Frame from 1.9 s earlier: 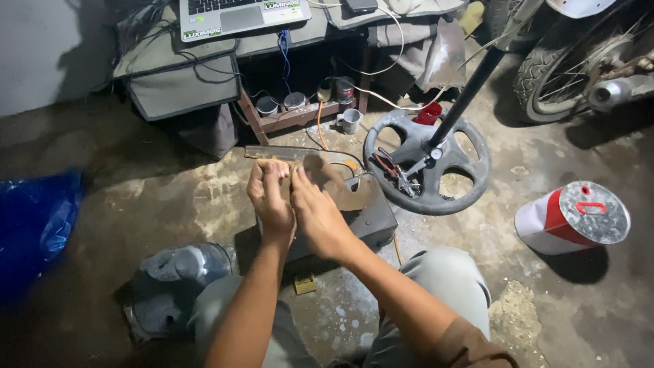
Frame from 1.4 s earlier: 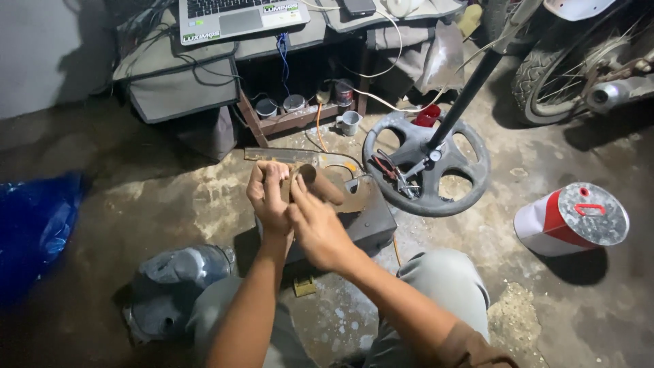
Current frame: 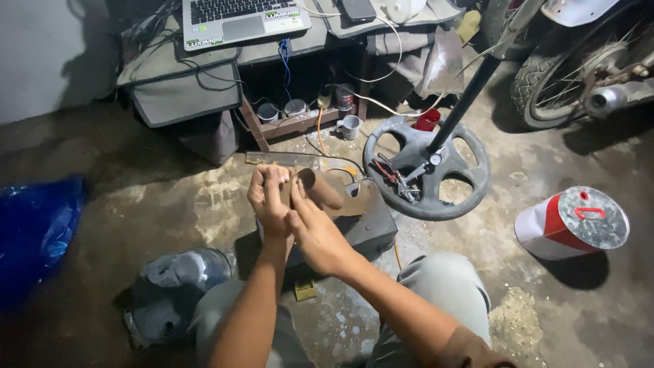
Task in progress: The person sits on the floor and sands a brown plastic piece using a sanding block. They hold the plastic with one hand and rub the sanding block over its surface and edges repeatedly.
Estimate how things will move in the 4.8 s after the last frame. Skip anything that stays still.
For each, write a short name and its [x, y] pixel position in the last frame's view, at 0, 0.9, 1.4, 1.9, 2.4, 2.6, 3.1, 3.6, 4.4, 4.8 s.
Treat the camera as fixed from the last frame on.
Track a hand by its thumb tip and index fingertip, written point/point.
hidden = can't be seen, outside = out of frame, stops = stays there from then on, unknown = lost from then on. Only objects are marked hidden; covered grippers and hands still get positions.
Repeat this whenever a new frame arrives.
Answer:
curled brown sandpaper: [316, 187] [320, 181] [316, 188] [321, 174] [326, 171] [320, 183] [317, 184] [323, 171] [325, 169] [319, 184]
right hand: [291, 212]/[292, 179] [294, 206]/[293, 175] [287, 220]/[292, 183] [299, 204]/[297, 170] [296, 196]/[301, 168] [294, 214]/[292, 179] [290, 215]/[293, 182] [300, 198]/[297, 169] [300, 193]/[301, 168] [295, 209]/[294, 181]

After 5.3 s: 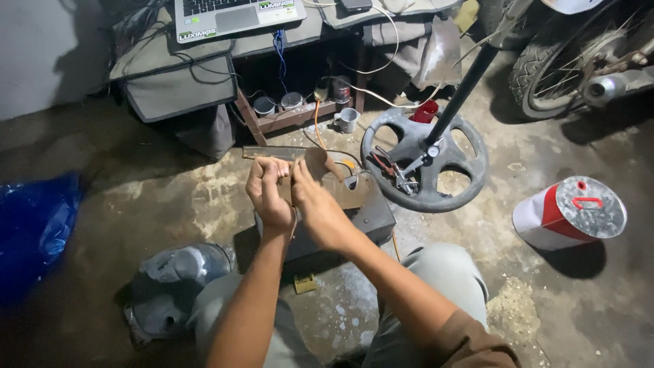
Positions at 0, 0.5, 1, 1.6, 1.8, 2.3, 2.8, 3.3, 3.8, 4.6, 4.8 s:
flat brown plastic piece: [284, 185] [287, 186] [279, 186] [282, 188] [280, 187] [279, 186] [281, 186] [278, 180] [277, 178] stops
curled brown sandpaper: [318, 164] [321, 165] [310, 178] [317, 170] [310, 182] [313, 169] [313, 157] [311, 162] [306, 169] [305, 172] [301, 178]
left hand: [273, 162]/[278, 180] [274, 164]/[281, 182] [265, 164]/[273, 181] [270, 166]/[277, 184] [269, 162]/[275, 181] [269, 163]/[278, 181] [267, 162]/[274, 180] [265, 159]/[278, 156] stops
right hand: [301, 191]/[296, 163] [304, 193]/[297, 166] [296, 205]/[288, 178] [295, 190]/[291, 167] [285, 206]/[286, 175] [293, 198]/[287, 167] [298, 188]/[291, 159] [293, 189]/[285, 157] [286, 197]/[276, 172] [290, 200]/[271, 189] [285, 209]/[274, 184]

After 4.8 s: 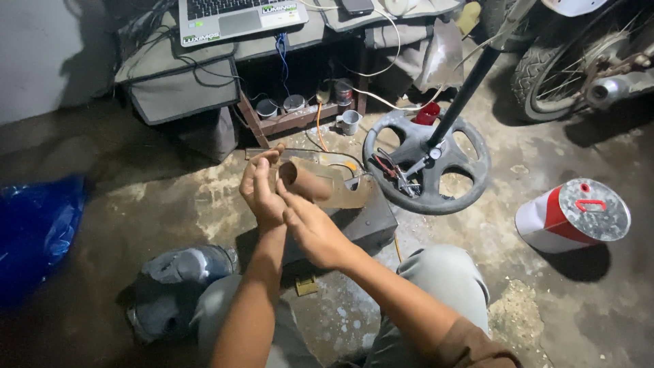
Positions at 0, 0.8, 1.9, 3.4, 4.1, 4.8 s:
flat brown plastic piece: [275, 179] [278, 179] [285, 182] [280, 180] [288, 182] [281, 181]
curled brown sandpaper: [302, 180] [307, 170] [320, 154] [310, 180] [321, 156] [315, 177]
left hand: [264, 159]/[277, 156] [268, 160]/[281, 155] [274, 162]/[287, 160] [268, 161]/[283, 159] [279, 163]/[290, 161] [268, 162]/[283, 161]
right hand: [286, 211]/[276, 185] [286, 196]/[276, 166] [300, 184]/[294, 153] [287, 203]/[288, 177] [299, 178]/[300, 151] [307, 185]/[300, 161]

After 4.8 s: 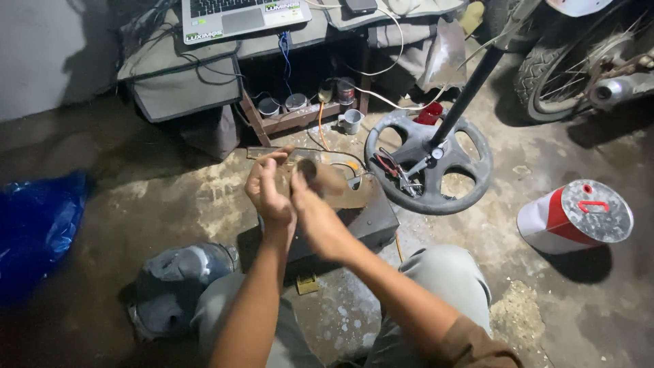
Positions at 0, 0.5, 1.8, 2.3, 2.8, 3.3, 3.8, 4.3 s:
curled brown sandpaper: [317, 176] [321, 161] [315, 166] [311, 179] [322, 163] [322, 155] [323, 167] [317, 176]
right hand: [310, 184]/[302, 159] [307, 194]/[300, 160] [297, 196]/[290, 161] [292, 201]/[285, 176] [302, 183]/[297, 157] [308, 183]/[305, 152] [310, 192]/[301, 164] [305, 201]/[292, 174]

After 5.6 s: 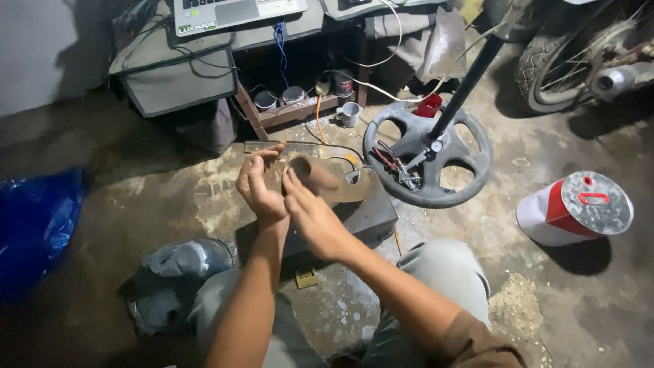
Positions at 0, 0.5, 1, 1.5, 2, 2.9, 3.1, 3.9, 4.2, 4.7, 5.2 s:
flat brown plastic piece: [274, 177] [273, 176] [280, 175] [282, 171] [275, 164] [268, 158] [266, 157] [273, 158] [275, 160] stops
curled brown sandpaper: [310, 174] [309, 174] [318, 156] [322, 165] [309, 154] [296, 138] [288, 140] [300, 134] [302, 134] [303, 138] [301, 143]
left hand: [257, 157]/[276, 156] [253, 159]/[273, 158] [256, 158]/[277, 156] [233, 146]/[260, 142] [234, 141]/[246, 131] [270, 144]/[287, 185] [273, 148]/[288, 184] [279, 148]/[293, 171] [276, 160]/[287, 171] [276, 160]/[292, 172] [279, 167]/[291, 171]
right hand: [290, 200]/[283, 175] [283, 200]/[280, 171] [307, 181]/[296, 153] [307, 178]/[312, 163] [307, 164]/[303, 158] [298, 164]/[276, 140] [296, 175]/[266, 151] [289, 175]/[286, 138] [291, 173]/[290, 142] [308, 182]/[289, 145] [296, 188]/[281, 154]

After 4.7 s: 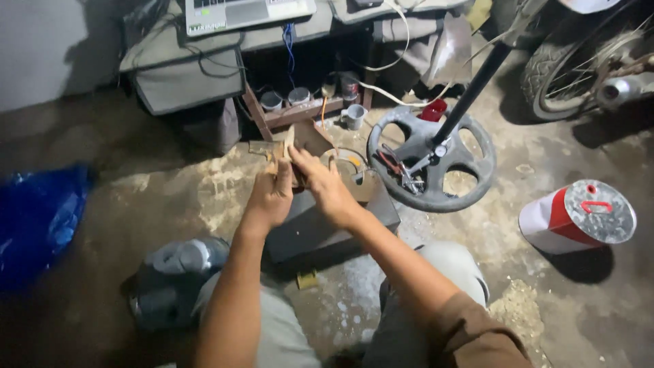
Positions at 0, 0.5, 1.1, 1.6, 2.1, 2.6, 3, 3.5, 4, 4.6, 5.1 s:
flat brown plastic piece: [280, 160] [284, 163] [287, 160] [286, 156] [274, 158] [283, 157] [281, 160] [284, 165] [291, 163] [295, 162] [300, 160]
curled brown sandpaper: [309, 141] [306, 145] [317, 144] [315, 149] [303, 157] [311, 165] [302, 160] [308, 164] [318, 170] [318, 161] [325, 161]
left hand: [282, 161]/[295, 173] [284, 168]/[295, 173] [268, 156]/[297, 141] [266, 152]/[304, 140] [255, 152]/[285, 139] [273, 153]/[287, 131] [272, 153]/[296, 139] [268, 154]/[288, 136] [266, 154]/[285, 147] [276, 157]/[293, 147] [264, 165]/[301, 147]
right hand: [312, 184]/[295, 147] [300, 189]/[286, 155] [312, 185]/[296, 148] [312, 181]/[293, 150] [291, 193]/[281, 175] [305, 189]/[290, 179] [303, 186]/[285, 179] [306, 190]/[290, 184] [315, 194]/[299, 190] [315, 187]/[296, 179] [316, 186]/[300, 178]

